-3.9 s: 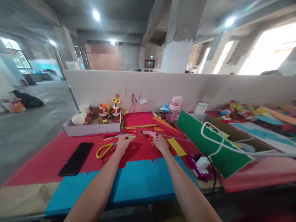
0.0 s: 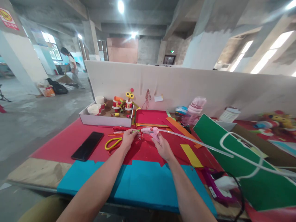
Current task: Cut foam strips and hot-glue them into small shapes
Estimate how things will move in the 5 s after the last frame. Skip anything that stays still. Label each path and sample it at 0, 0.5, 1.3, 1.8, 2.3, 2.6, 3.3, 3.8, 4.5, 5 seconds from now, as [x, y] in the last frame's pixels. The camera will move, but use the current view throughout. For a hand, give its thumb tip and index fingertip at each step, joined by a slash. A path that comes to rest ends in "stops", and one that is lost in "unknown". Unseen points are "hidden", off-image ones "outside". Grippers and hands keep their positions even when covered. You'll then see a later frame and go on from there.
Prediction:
pink hot glue gun: [152, 131] [152, 131] [152, 132] [156, 130] [160, 131] [158, 134] [160, 136] stops
small green foam piece: [136, 131] [137, 131] [137, 131] [138, 130] [139, 130] [140, 130] [144, 133] stops
left hand: [139, 131]/[138, 132] [140, 131]/[139, 131] [140, 131]/[139, 132] [139, 130]/[139, 130] [140, 131]/[140, 130] [141, 131]/[140, 131] [146, 134]/[144, 133] [147, 134]/[144, 135] stops
right hand: [153, 138]/[153, 133] [153, 138]/[154, 132] [153, 138]/[154, 133] [156, 136]/[156, 136] [160, 136]/[161, 140] [158, 138]/[161, 139] [145, 135]/[146, 129] [146, 136]/[145, 131] stops

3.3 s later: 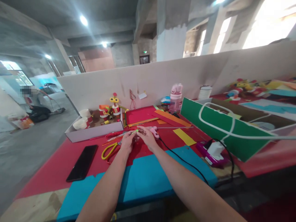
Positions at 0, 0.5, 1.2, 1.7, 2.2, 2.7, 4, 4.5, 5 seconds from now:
left hand: [138, 131]/[137, 131] [140, 131]/[137, 133] [140, 132]/[138, 133] [140, 132]/[138, 134] [140, 132]/[138, 131] [140, 132]/[139, 130] [139, 133]/[143, 129] [140, 130]/[140, 134] [138, 131]/[137, 133]
right hand: [138, 133]/[137, 127] [139, 133]/[137, 129] [139, 132]/[139, 129] [139, 132]/[138, 129] [140, 131]/[140, 129] [140, 131]/[140, 130] [142, 131]/[144, 130] [143, 129]/[145, 129] [140, 132]/[141, 132]

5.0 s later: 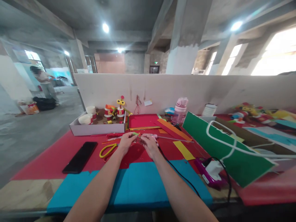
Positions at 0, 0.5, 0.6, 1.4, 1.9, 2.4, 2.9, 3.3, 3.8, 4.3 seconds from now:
left hand: [139, 136]/[138, 137] [138, 139]/[136, 140] [137, 140]/[136, 141] [137, 140]/[136, 141] [138, 142]/[137, 144] [139, 142]/[137, 143] [138, 143]/[138, 143] [139, 142]/[137, 143] [137, 141]/[135, 141] [137, 141]/[135, 140]
right hand: [141, 137]/[142, 137] [143, 135]/[141, 136] [141, 135]/[140, 137] [138, 141]/[140, 139] [137, 142]/[141, 141] [137, 142]/[140, 140] [137, 142]/[140, 140] [140, 139]/[142, 138] [157, 132]/[156, 134] [162, 132]/[161, 137]

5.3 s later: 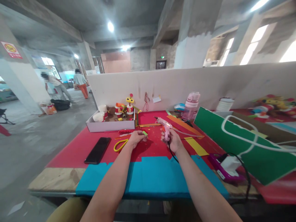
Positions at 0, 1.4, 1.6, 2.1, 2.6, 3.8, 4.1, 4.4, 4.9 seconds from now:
pink hot glue gun: [165, 126] [160, 130] [159, 130] stops
right hand: [166, 129]/[165, 131] [160, 134]/[159, 134] [160, 135]/[159, 133] [159, 135]/[158, 132] stops

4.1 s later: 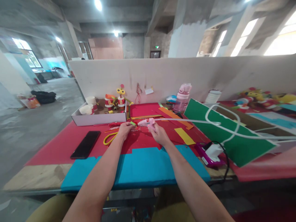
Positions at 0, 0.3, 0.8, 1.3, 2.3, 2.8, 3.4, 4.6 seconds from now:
pink hot glue gun: [148, 123] [149, 123] [148, 123] [148, 123] [151, 122] [157, 121] [157, 127] [157, 127]
right hand: [149, 128]/[149, 123] [149, 128]/[149, 122] [149, 128]/[149, 122] [149, 128]/[150, 122] [151, 126]/[151, 123] [156, 124]/[157, 127] [138, 127]/[138, 127] [141, 126]/[142, 125]

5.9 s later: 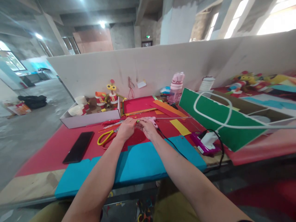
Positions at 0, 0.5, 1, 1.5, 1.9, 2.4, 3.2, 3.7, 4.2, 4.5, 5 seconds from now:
scissors with yellow and red handles: [110, 137] [110, 137] [110, 137] [110, 137] [110, 137] [110, 137] [110, 137] [115, 131] [116, 130] [121, 133] [126, 134]
left hand: [134, 124]/[139, 122] [133, 121]/[136, 117] [136, 124]/[135, 125] [134, 125]/[134, 128] [133, 126]/[134, 128] [133, 125]/[134, 126] [124, 117]/[125, 119] [114, 137]/[113, 137] [115, 138]/[112, 129] [120, 142]/[122, 133] [121, 143]/[125, 135]

